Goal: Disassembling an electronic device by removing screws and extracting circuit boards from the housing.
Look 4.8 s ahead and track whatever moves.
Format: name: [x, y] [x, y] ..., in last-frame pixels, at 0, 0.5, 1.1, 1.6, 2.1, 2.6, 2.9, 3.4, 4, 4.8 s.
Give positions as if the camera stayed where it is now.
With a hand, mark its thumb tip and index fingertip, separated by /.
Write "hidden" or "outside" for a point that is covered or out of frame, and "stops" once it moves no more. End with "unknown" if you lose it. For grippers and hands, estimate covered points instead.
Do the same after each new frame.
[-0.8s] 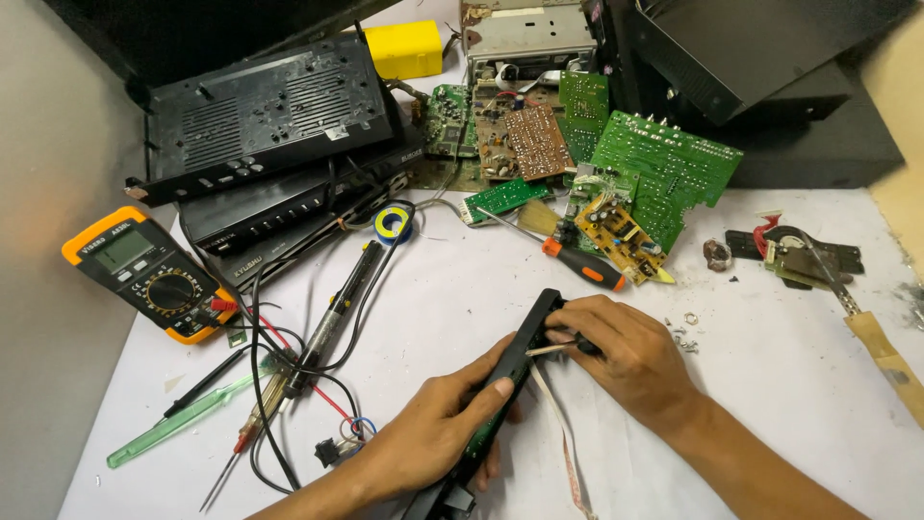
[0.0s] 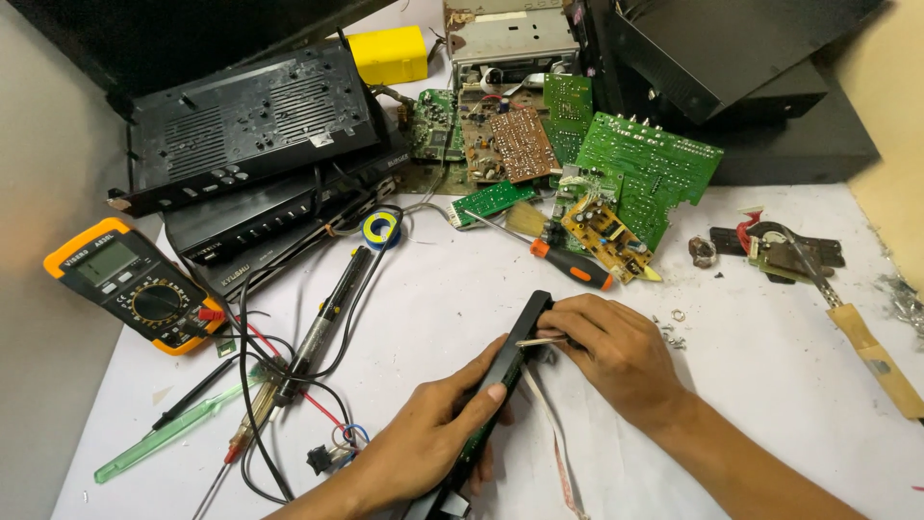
small black-handled screwdriver: [564, 339] [568, 340] [570, 344] [572, 343] [573, 348] [578, 340] [578, 341] [568, 356] [568, 355] [668, 325]
right hand: [540, 331]/[543, 318] [544, 330]/[548, 319] [542, 328]/[545, 319] [542, 331]/[547, 318] [545, 327]/[543, 317] [547, 326]/[545, 315] [556, 329]/[545, 315] [550, 336]/[541, 324] [559, 329]/[548, 325] [667, 342]/[671, 342]

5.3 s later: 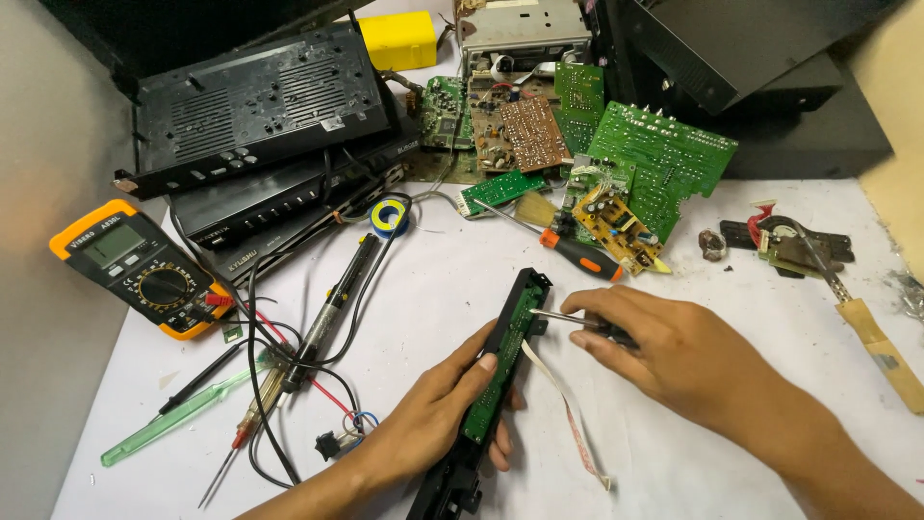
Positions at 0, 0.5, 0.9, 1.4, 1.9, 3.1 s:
black plastic panel with green circuit board: [485, 396] [485, 392] [480, 387] [426, 346] [489, 399] [495, 401]
small black-handled screwdriver: [593, 325] [576, 336] [565, 376] [577, 342] [580, 327] [582, 342]
left hand: [494, 360]/[511, 319] [476, 348]/[491, 304] [468, 344]/[489, 303] [415, 295]/[438, 256] [479, 363]/[494, 313] [495, 373]/[505, 315]
right hand: [580, 345]/[567, 310] [555, 343]/[552, 331] [547, 381]/[541, 375] [556, 353]/[551, 329] [557, 328]/[556, 321] [561, 329]/[563, 354]

